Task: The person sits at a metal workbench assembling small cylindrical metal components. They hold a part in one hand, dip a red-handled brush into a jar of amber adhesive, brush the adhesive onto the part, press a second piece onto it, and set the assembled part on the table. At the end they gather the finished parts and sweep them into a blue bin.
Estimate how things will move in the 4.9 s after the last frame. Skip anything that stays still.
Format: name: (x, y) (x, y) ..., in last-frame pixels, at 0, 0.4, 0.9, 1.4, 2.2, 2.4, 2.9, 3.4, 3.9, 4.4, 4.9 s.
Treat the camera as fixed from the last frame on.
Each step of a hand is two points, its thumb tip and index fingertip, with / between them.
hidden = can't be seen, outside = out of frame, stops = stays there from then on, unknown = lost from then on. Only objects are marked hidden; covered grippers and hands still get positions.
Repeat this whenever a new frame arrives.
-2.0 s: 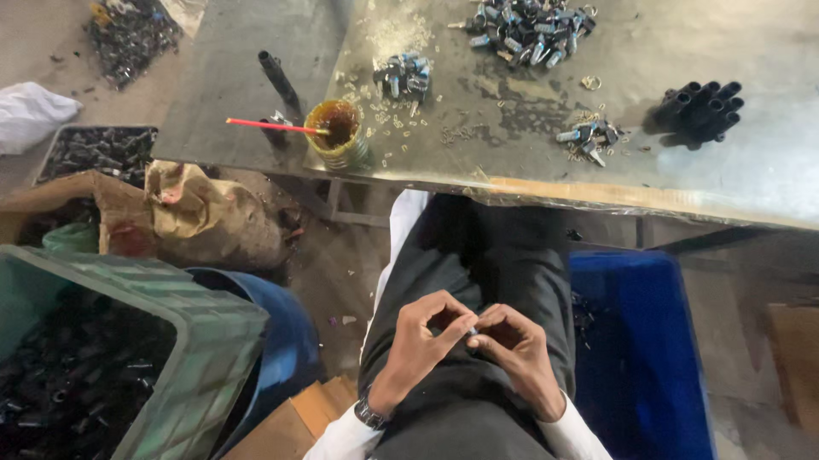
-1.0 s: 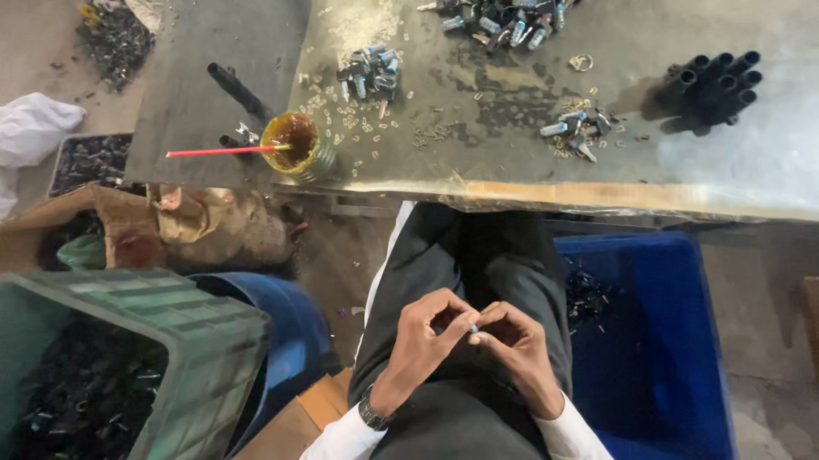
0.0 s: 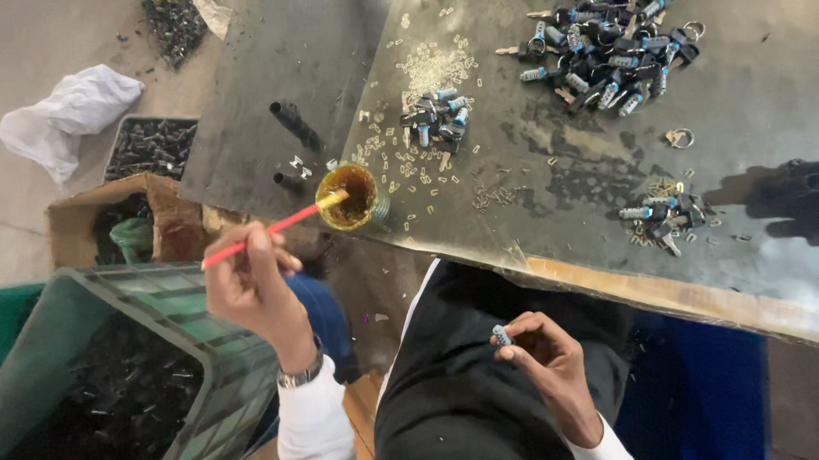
red-handled brush: (275, 227) (427, 273) (455, 281) (452, 273) (287, 218) stops
lock cylinder with key: (502, 336) (520, 316) (534, 316) (535, 313) hidden hidden hidden hidden hidden hidden hidden
lock cylinder with key: hidden hidden hidden hidden hidden hidden (451, 155) (560, 324) (525, 367) (539, 333) (527, 332)
left hand: (254, 232)/(252, 229) (389, 258)/(396, 260) (427, 273)/(431, 270) (423, 263)/(426, 263) (444, 249)/(443, 233) (455, 198)/(461, 168) (450, 165)/(448, 147) (515, 285)/(513, 266) (518, 283)/(515, 243) (506, 275)/(504, 262) (509, 310)/(504, 300)
right hand: (501, 347)/(503, 334) (521, 327)/(526, 320) (536, 326)/(542, 319) (537, 324)/(540, 318) (659, 372)/(684, 366) (645, 361)/(673, 353) (561, 335)/(566, 321) (549, 323)/(521, 324) (512, 373)/(506, 357) (535, 344)/(516, 327) (514, 349)/(527, 333)

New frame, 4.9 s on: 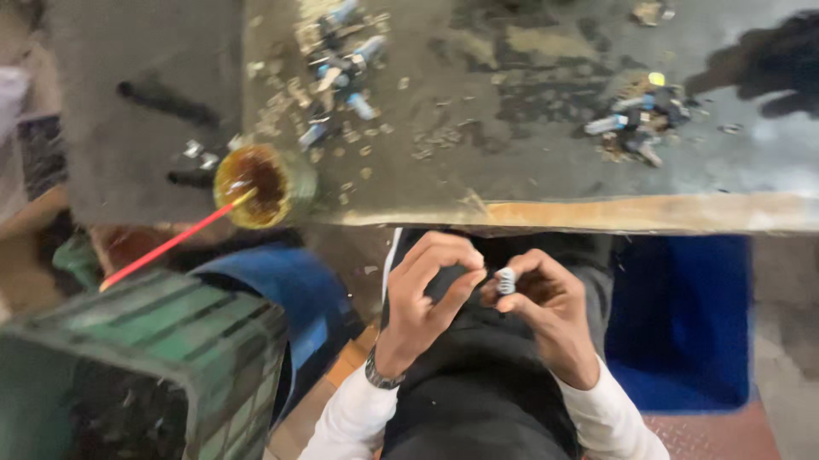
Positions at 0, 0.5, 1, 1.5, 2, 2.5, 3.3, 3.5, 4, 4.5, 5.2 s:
red-handled brush: (178, 239) (178, 239) (178, 239) (178, 239) (212, 277) (366, 273) (260, 276) (156, 240) (153, 246) stops
lock cylinder with key: (505, 281) (502, 285) (505, 286) (497, 288) (462, 293) (478, 271) (511, 276) (633, 262) hidden hidden hidden
lock cylinder with key: (360, 105) (360, 105) (360, 105) (360, 105) (360, 105) (360, 105) (360, 105) (360, 105) (360, 105) (349, 138) (551, 273)
left hand: (479, 271)/(470, 263) (495, 287)/(485, 277) (504, 289)/(497, 278) (227, 247)/(223, 245) (177, 303)/(195, 285) (325, 281)/(341, 268) (223, 299)/(233, 282) (143, 275)/(143, 262) (374, 152)/(370, 101) (364, 135)/(357, 124) (461, 190)/(464, 178)
right hand: (495, 302)/(506, 281) (491, 307)/(508, 291) (495, 305)/(512, 290) (493, 307)/(507, 290) (469, 301)/(466, 291) (482, 281)/(484, 272) (518, 291)/(520, 279) (625, 278)/(627, 271) (635, 252)/(647, 241) (563, 283)/(565, 272) (531, 283)/(509, 285)

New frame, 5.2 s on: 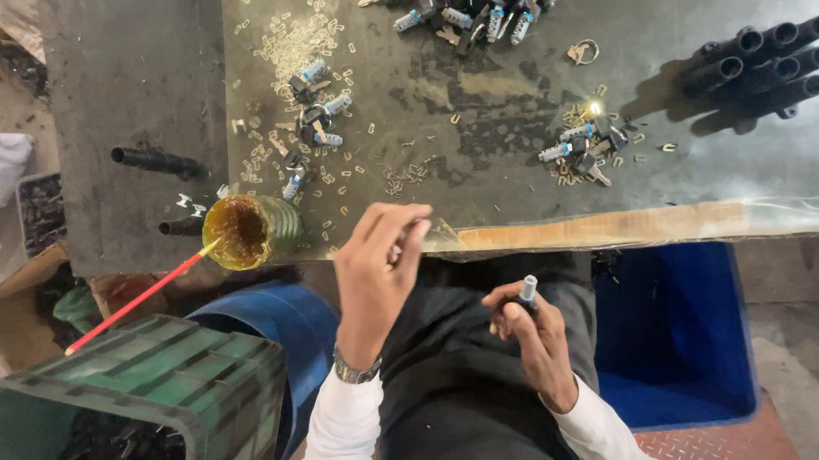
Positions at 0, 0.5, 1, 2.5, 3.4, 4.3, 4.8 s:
lock cylinder with key: (527, 291) (533, 299) (549, 285) (499, 286) (473, 282) (466, 297) (460, 296)
left hand: (427, 221)/(428, 211) (561, 164)/(571, 122) (572, 152)/(585, 119) (359, 204)/(358, 185) (380, 221)/(382, 197) (439, 296)/(437, 286) (447, 296)/(445, 289)
right hand: (510, 303)/(490, 306) (527, 307)/(502, 313) (544, 295)/(515, 301) (503, 293)/(484, 292) (488, 286)/(465, 291) (466, 311)/(473, 305) (461, 315)/(470, 303)

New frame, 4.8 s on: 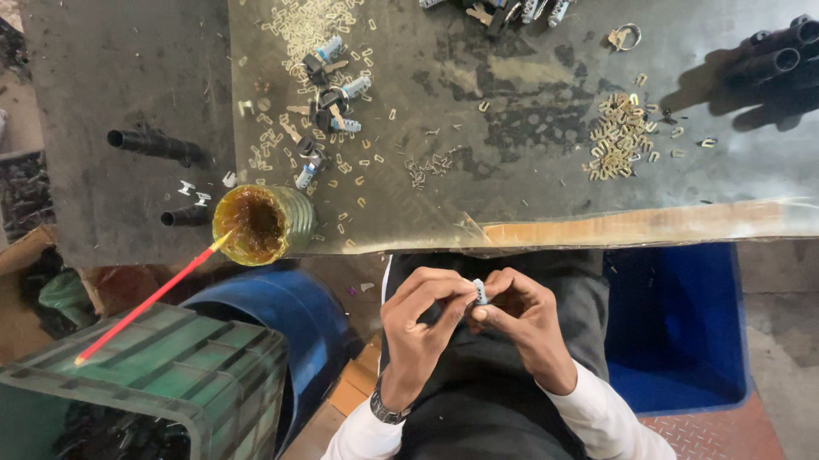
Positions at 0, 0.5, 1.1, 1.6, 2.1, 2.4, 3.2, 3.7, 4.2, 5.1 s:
red-handled brush: (154, 296) (154, 296) (154, 296) (146, 310) (359, 302) (390, 294) (147, 295) stops
lock cylinder with key: (480, 293) (480, 292) (493, 307) (474, 303) (477, 287) (485, 284) (652, 277) hidden hidden hidden
lock cylinder with key: (307, 172) (307, 172) (307, 172) (307, 172) (307, 172) (307, 172) (307, 172) (315, 168) (417, 265) (523, 282)
left hand: (469, 293)/(467, 286) (468, 293)/(465, 286) (434, 290)/(431, 289) (150, 306)/(145, 296) (318, 306)/(330, 294) (355, 296)/(365, 287) (130, 316)/(112, 309) (344, 190)/(337, 164) (428, 253)/(417, 242) (423, 221)/(442, 188)
right hand: (478, 310)/(488, 298) (479, 308)/(487, 297) (493, 325)/(496, 311) (476, 319)/(476, 300) (482, 303)/(485, 289) (489, 299)/(492, 287) (642, 283)/(655, 284) (627, 276)/(632, 274) (535, 314)/(563, 292) (521, 289)/(502, 273)

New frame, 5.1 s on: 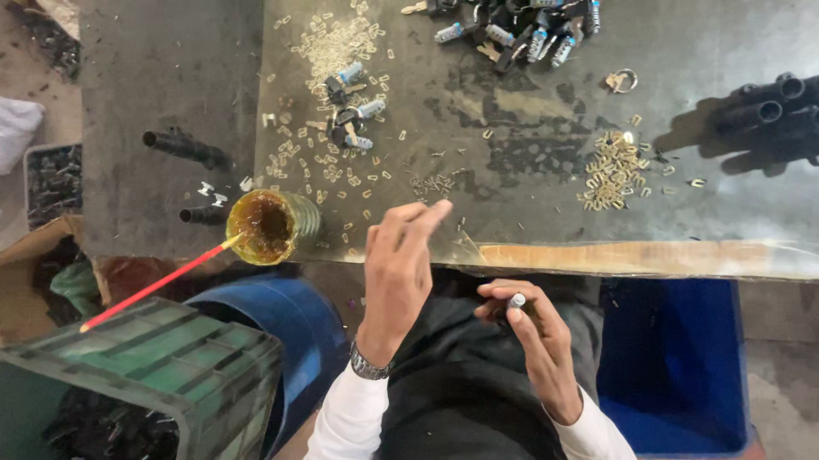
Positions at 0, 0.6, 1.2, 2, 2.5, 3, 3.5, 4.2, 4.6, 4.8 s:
lock cylinder with key: (516, 303) (519, 303) (504, 292) (516, 249) (564, 273) (524, 331) (533, 391) (593, 382) (585, 349) (547, 335)
left hand: (424, 237)/(443, 206) (457, 269)/(451, 239) (462, 293)/(459, 285) (438, 264)/(435, 266) (453, 278)/(449, 270) (509, 337)/(499, 328) (519, 391)/(513, 389) (583, 392)/(574, 389) (572, 358)/(568, 352) (539, 343)/(531, 334)
right hand: (514, 310)/(497, 293) (506, 311)/(497, 308) (477, 294)/(477, 287) (506, 245)/(513, 239) (578, 275)/(547, 264) (522, 340)/(533, 323) (528, 383)/(536, 364) (576, 383)/(595, 363) (574, 351)/(585, 335) (542, 342)/(550, 324)

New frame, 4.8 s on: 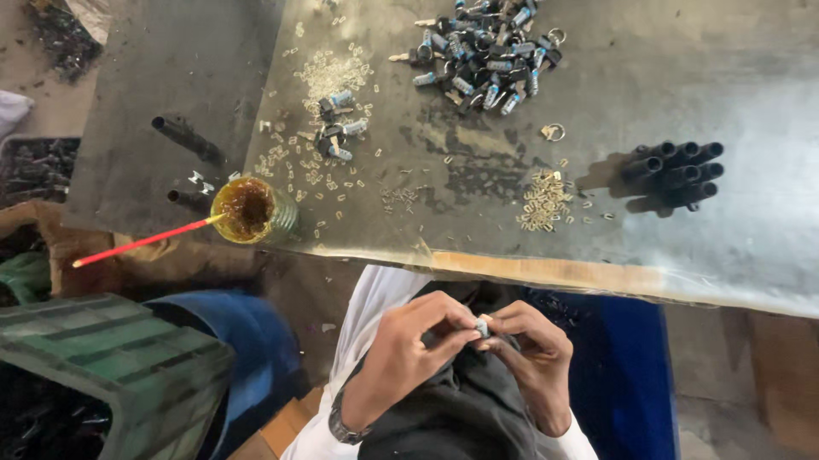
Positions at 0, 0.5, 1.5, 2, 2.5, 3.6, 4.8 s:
red-handled brush: (147, 240) (147, 240) (267, 286) (325, 309) (292, 298) (172, 229) (172, 229)
lock cylinder with key: (481, 328) (446, 322) (417, 317) (419, 323) (423, 325) hidden hidden
lock cylinder with key: hidden hidden hidden hidden hidden (353, 177) (467, 298)
left hand: (473, 335)/(467, 325) (436, 325)/(429, 317) (255, 286)/(258, 278) (317, 306)/(320, 299) (257, 294)/(272, 290) (360, 184)/(359, 170) (401, 275)/(401, 268)
right hand: (481, 345)/(488, 328) (449, 341)/(452, 320) (419, 331)/(426, 316) (422, 337)/(426, 322) (427, 338)/(431, 325) (466, 333)/(473, 316) (437, 302)/(437, 294)

